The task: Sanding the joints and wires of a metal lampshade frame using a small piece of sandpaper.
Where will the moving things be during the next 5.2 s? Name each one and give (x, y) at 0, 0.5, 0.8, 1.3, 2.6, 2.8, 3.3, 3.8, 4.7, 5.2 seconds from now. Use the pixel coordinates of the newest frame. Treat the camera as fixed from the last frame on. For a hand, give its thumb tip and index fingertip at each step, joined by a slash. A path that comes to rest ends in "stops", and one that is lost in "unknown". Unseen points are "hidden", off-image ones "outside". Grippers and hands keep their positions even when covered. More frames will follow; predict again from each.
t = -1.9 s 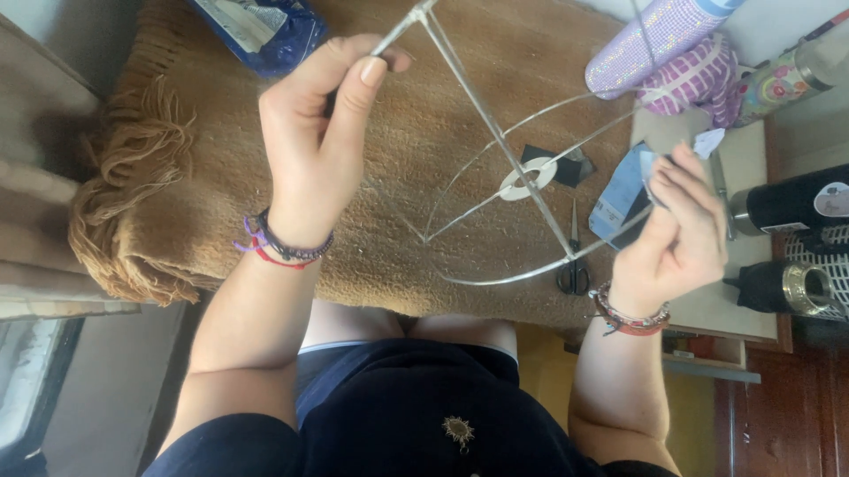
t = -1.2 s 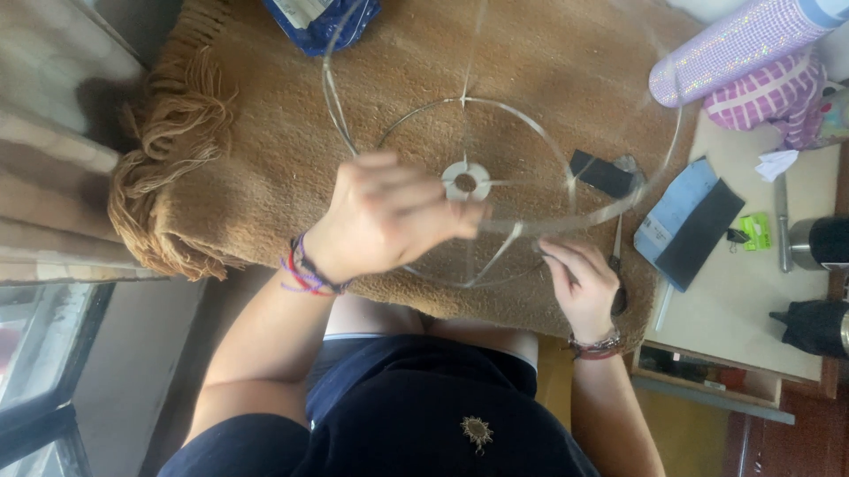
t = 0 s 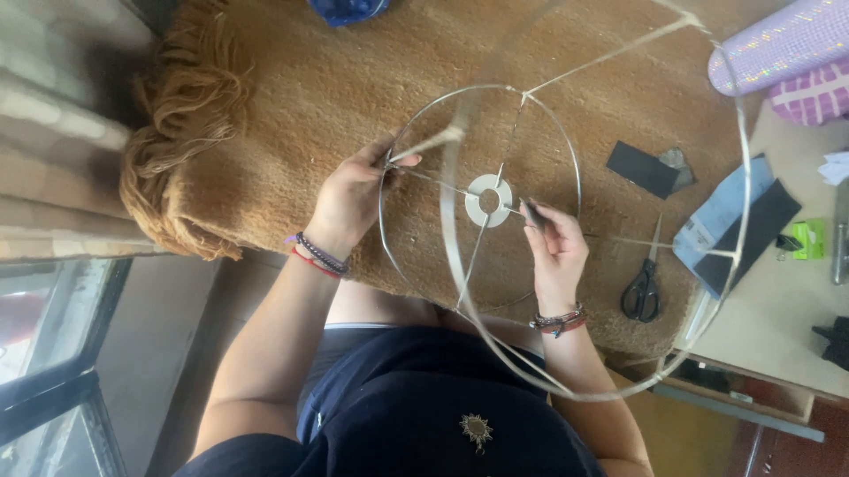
metal wire lampshade frame: (488, 200) (491, 201) (497, 201) (462, 194) (463, 204) (458, 203) (455, 202) (454, 201) (455, 202) (474, 207)
small gray-blue sandpaper piece: (532, 213) (526, 222) (531, 219) (551, 214) (451, 169) (497, 170) (534, 175) (504, 181) (455, 188) (455, 174)
left hand: (382, 173)/(403, 132) (437, 167)/(476, 160) (484, 179)/(517, 168) (418, 157)/(491, 154) (404, 188)/(469, 171) (383, 181)/(489, 148) (383, 176)/(494, 146) (384, 183)/(487, 143) (398, 172)/(488, 141) (427, 175)/(483, 170)
right hand: (524, 225)/(536, 210) (523, 228)/(524, 222) (531, 224)/(528, 219) (558, 216)/(558, 211) (456, 176)/(444, 175) (514, 161)/(502, 154) (556, 165)/(555, 176) (515, 175)/(508, 172) (445, 179)/(462, 184) (443, 173)/(469, 186)

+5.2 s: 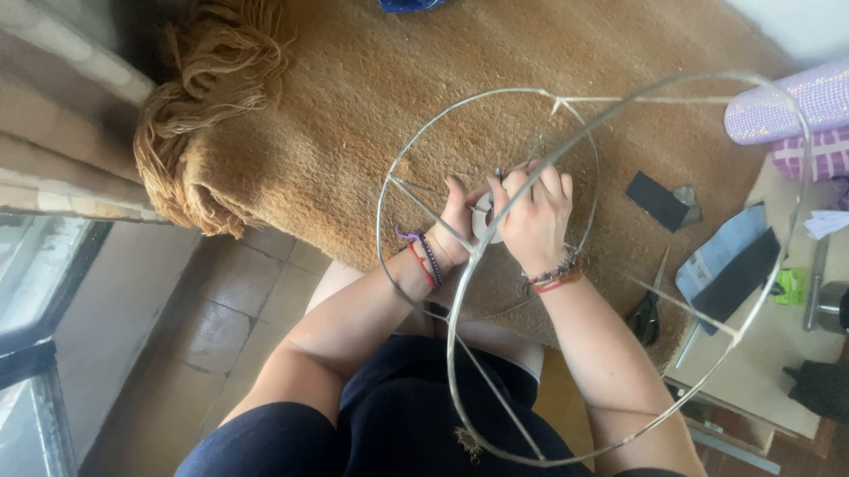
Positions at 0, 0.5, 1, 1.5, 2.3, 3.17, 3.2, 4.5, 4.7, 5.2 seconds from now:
small gray-blue sandpaper piece: (497, 180) (502, 188) (507, 195) hidden hidden (535, 227) (531, 228) (498, 226) stops
left hand: (454, 177)/(508, 180) (453, 169)/(509, 169) (438, 169)/(529, 150) (443, 171)/(509, 163) (440, 170)/(511, 161) (429, 169)/(537, 150) (431, 168)/(537, 151) (429, 162)/(531, 150) stops
right hand: (487, 178)/(508, 194) (488, 152)/(506, 172) (499, 187)/(510, 180) (497, 154)/(505, 165) (490, 166)/(499, 184) (521, 230)/(553, 208) (515, 234)/(546, 210) (508, 240)/(494, 229) (505, 239)/(491, 229) (513, 240)/(499, 229)

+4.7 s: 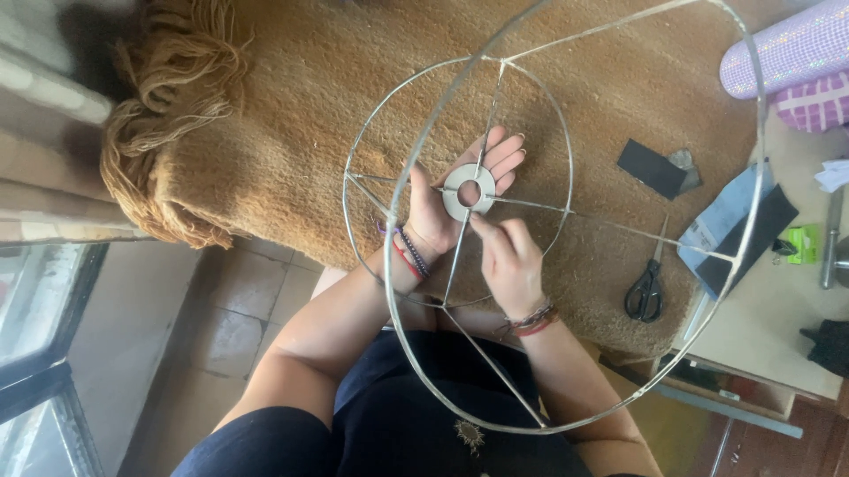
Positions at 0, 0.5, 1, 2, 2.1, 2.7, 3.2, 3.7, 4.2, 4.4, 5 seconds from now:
small gray-blue sandpaper piece: (475, 215) (481, 218) (490, 204) (509, 216) (507, 216) (476, 208) (473, 203) (475, 195) (478, 194) (478, 214) (483, 218)
right hand: (487, 228)/(471, 220) (497, 228)/(480, 219) (508, 216)/(489, 209) (513, 216)/(513, 214) (508, 216)/(513, 212) (478, 214)/(482, 218) (474, 209)/(475, 217) (477, 204)/(479, 212) (481, 200)/(483, 208) (480, 222)/(484, 229) (485, 222)/(490, 232)

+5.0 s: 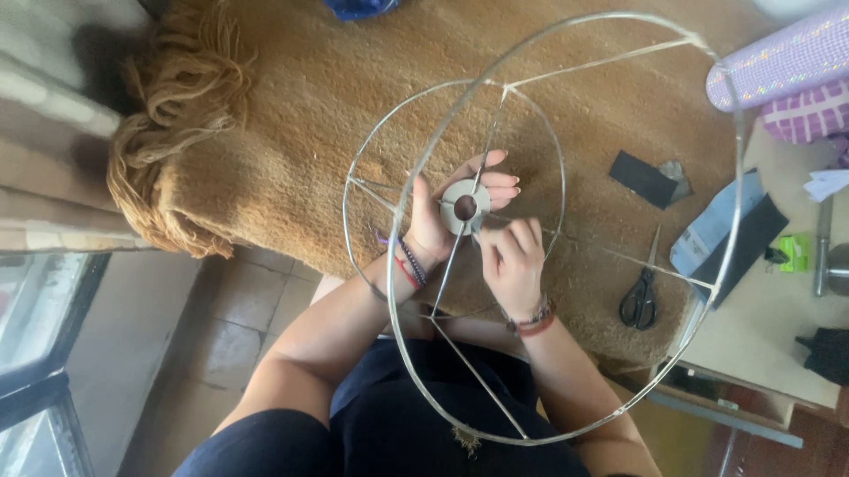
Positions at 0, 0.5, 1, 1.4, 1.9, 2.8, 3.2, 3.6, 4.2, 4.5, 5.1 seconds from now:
small gray-blue sandpaper piece: (478, 228) (481, 196) (483, 191) (490, 178) (489, 176) (488, 201) (489, 202) (475, 209) (489, 203) (487, 202) (499, 196)
right hand: (480, 233)/(484, 242) (485, 197)/(490, 208) (486, 190)/(490, 203) (491, 181)/(498, 192) (489, 179)/(496, 192) (497, 201)/(486, 194) (498, 202)/(489, 198) (489, 207)/(481, 208) (501, 205)/(494, 209) (496, 207)/(489, 208) (506, 200)/(499, 203)

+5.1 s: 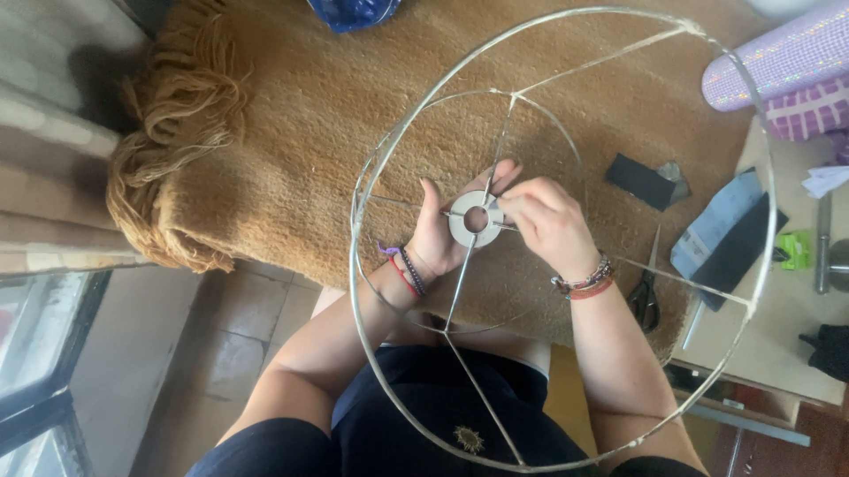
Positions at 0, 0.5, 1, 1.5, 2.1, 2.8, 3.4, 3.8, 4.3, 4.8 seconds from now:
metal wire lampshade frame: (475, 219) (472, 216) (469, 219) (466, 218) (468, 215) (470, 223) (451, 204) (453, 206) (466, 199) (476, 203)
small gray-blue sandpaper piece: (497, 203) (499, 198) (548, 199) (559, 207) (444, 260) (576, 227) (569, 243) (622, 256) (621, 192) (621, 192)
left hand: (417, 180)/(509, 166) (417, 178)/(506, 162) (387, 186)/(506, 162) (364, 189)/(509, 144) (368, 196)/(509, 136) (390, 197)/(506, 157) (378, 171)/(476, 141) (403, 155)/(488, 156) (440, 145)/(503, 160) (393, 147)/(381, 107)
right hand: (504, 207)/(498, 209) (506, 198)/(502, 202) (552, 202)/(552, 197) (563, 211)/(567, 206) (459, 258)/(441, 257) (586, 234)/(579, 216) (559, 253)/(557, 228) (624, 259)/(604, 267) (626, 292)/(610, 230) (638, 268)/(602, 283)

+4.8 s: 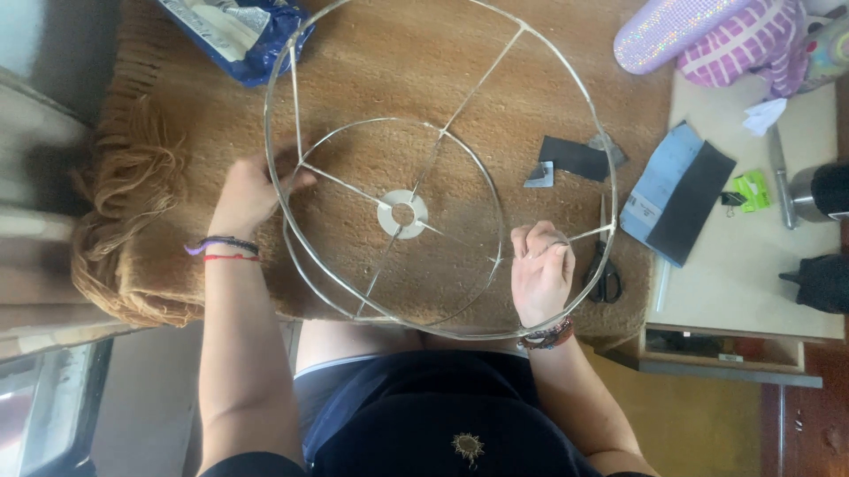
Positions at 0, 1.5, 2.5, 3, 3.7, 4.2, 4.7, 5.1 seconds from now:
metal wire lampshade frame: (402, 213) (393, 190) (396, 223) (398, 262) stops
small gray-blue sandpaper piece: (539, 175) (533, 172) (535, 171) (446, 151) (455, 141) (436, 132) (434, 129) (441, 104)
left hand: (319, 178)/(303, 145) (381, 157)/(381, 151) (476, 127)/(468, 130) (443, 150)/(438, 156) (442, 149)/(440, 162) stops
right hand: (562, 243)/(536, 264) (519, 174)/(543, 161) (539, 186)/(540, 180) (449, 152)/(465, 119) (449, 147)/(450, 129) (437, 128)/(446, 139) (436, 125)/(449, 130) (451, 90)/(462, 105)

